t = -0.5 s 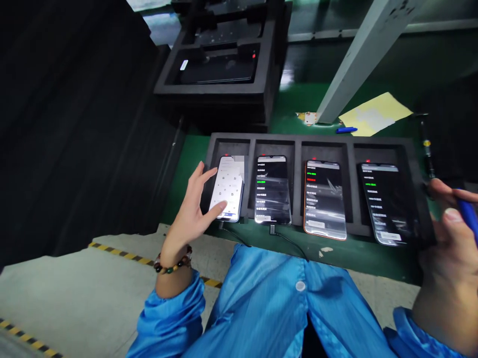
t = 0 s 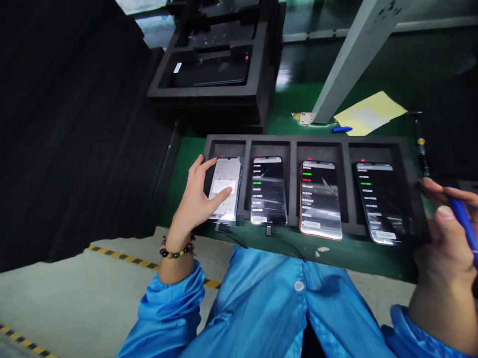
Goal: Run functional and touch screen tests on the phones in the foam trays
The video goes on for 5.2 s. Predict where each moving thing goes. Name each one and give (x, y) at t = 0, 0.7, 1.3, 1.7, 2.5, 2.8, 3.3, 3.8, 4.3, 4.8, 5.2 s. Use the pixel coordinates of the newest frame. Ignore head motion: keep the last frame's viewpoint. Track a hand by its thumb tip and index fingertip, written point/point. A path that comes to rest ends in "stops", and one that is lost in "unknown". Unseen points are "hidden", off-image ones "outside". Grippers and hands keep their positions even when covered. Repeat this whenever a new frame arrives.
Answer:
blue pen: (465, 225) (470, 238) (468, 233) (473, 229) (465, 230) (469, 230) (456, 232) (422, 325) (434, 132) outside (450, 122)
short black adapter cable: (232, 236) (232, 236) (232, 236) (232, 236) (231, 239) (233, 238) (216, 238) (350, 263) (414, 109) (430, 118) (419, 111)
left hand: (230, 189)/(216, 161) (198, 177)/(199, 165) unknown
right hand: (427, 215)/(453, 192) outside/(442, 196) (434, 209)/(439, 197) (457, 211)/(445, 193) (456, 210)/(432, 193) (464, 210)/(424, 189) (452, 217)/(417, 194) (373, 311)/(383, 312) (450, 118)/(437, 114) outside (420, 118)/(451, 108)

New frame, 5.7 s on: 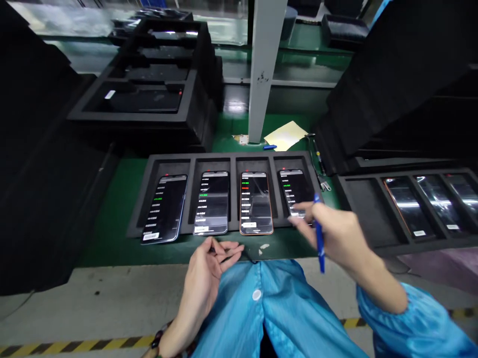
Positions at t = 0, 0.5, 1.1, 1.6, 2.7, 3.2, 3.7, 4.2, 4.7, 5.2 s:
blue pen: (319, 234) (307, 291) (321, 143) (312, 149) (343, 211) (354, 212) (342, 219) (347, 234) (374, 234) hidden
short black adapter cable: (243, 253) (263, 251) (312, 134) (307, 135) stops
blue-edged smartphone: (165, 209) (165, 209) (165, 209) (165, 209) (165, 209) (163, 209) (164, 211) (164, 211) (151, 207) (160, 195)
dark smartphone: (211, 203) (211, 203) (211, 203) (211, 203) (211, 203) (214, 204) (213, 206) (213, 206) (211, 202) (216, 193)
orange-edged smartphone: (255, 203) (255, 203) (255, 203) (255, 203) (255, 203) (256, 203) (257, 205) (257, 205) (264, 201) (266, 189)
black smartphone: (297, 196) (297, 196) (297, 196) (297, 196) (297, 196) (300, 198) (301, 201) (301, 201) (317, 194) (310, 183)
left hand: (215, 233)/(218, 253) (239, 238)/(266, 249) (223, 261)/(265, 268) (167, 259)/(221, 259) (118, 189)/(136, 187) (119, 193)/(136, 185) (121, 213)/(126, 196) (157, 247)/(138, 216) (133, 235)/(115, 220) (120, 235)/(95, 222)
right hand: (293, 220)/(301, 221) (270, 287)/(293, 279) (323, 139)/(317, 137) (304, 147)/(310, 143) (326, 194)/(333, 201) (338, 190)/(336, 198) (325, 204)/(334, 209) (314, 234)/(340, 224) (333, 223)/(362, 225) unknown

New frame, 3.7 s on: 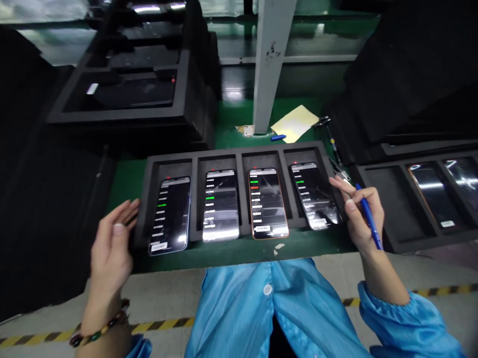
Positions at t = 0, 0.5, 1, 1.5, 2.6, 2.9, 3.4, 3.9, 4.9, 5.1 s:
blue pen: (369, 217) (372, 232) (406, 233) hidden (378, 229) (392, 232) (383, 225) (376, 223) (376, 224) (385, 222)
blue-edged smartphone: (170, 215) (170, 215) (156, 214) (165, 197) (180, 200) stops
dark smartphone: (221, 205) (221, 205) (219, 203) (222, 190) (226, 198) stops
orange-edged smartphone: (267, 203) (267, 203) (278, 199) (277, 185) (270, 193) stops
black smartphone: (317, 197) (317, 197) (336, 188) (329, 177) (313, 185) stops
left hand: (126, 223)/(129, 203) (168, 252)/(145, 221) (142, 244)/(121, 228) (127, 246)/(101, 233) (200, 225)/(201, 215) (258, 239)/(267, 233) (274, 236)/(281, 233) (271, 237)/(279, 234) (267, 233)/(276, 233) (248, 226)/(255, 227)
right hand: (348, 201)/(357, 205) (333, 232)/(363, 221) (356, 220)/(390, 221) unknown

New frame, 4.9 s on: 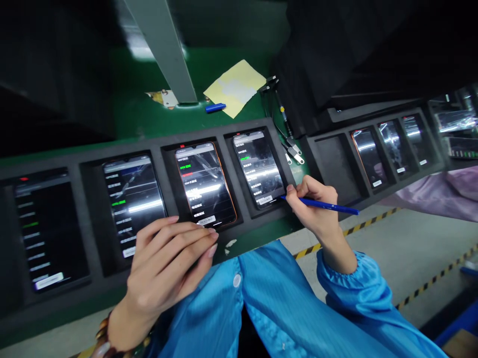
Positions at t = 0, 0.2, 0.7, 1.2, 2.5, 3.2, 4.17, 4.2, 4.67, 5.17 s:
blue pen: (320, 204) (327, 203) (262, 226) (257, 228) (203, 260) (204, 259) (118, 312) (117, 310) stops
left hand: (206, 241)/(214, 241) (177, 240)/(183, 242) (147, 247)/(146, 250) (145, 248)/(145, 249) outside outside (2, 282)/(10, 262) outside/(9, 263) outside/(7, 263) outside/(7, 262)
right hand: (288, 189)/(306, 205) (286, 187)/(306, 205) (226, 215)/(251, 228) (226, 216)/(248, 228) (170, 246)/(198, 260) (174, 244)/(196, 258) (74, 312)/(112, 308) (76, 309)/(113, 307) (90, 299)/(116, 305) (88, 299)/(114, 306)

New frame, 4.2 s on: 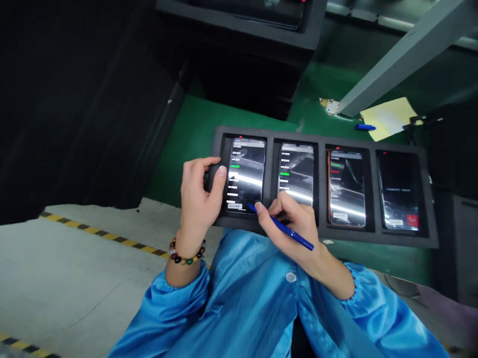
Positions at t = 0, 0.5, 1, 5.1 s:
blue pen: (283, 228) (279, 227) (281, 227) (215, 140)
left hand: (220, 170)/(219, 162) (220, 170)/(218, 161) (220, 170)/(219, 161) (249, 166)/(251, 153)
right hand: (258, 210)/(277, 224) (256, 210)/(275, 224) (259, 209)/(276, 224) (477, 276)/(477, 251)

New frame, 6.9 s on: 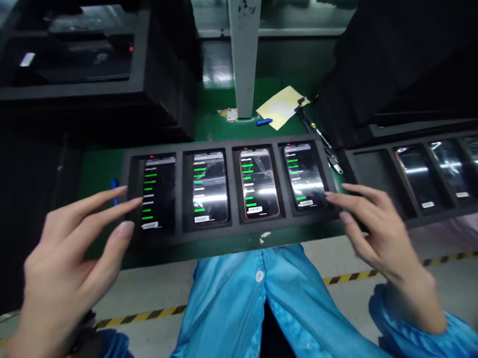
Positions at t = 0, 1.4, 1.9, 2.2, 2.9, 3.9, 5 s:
left hand: (132, 235)/(141, 203) (156, 218)/(137, 193) (136, 203)/(132, 185) (138, 185)/(146, 169) (140, 230)/(150, 207) (142, 248)/(149, 228) (135, 259)/(141, 241)
right hand: (347, 222)/(330, 202) (272, 218)/(253, 202) (285, 181)/(274, 162) (211, 172)/(193, 164) (217, 225)/(195, 215) (205, 179)/(192, 169) (219, 254)/(195, 240)

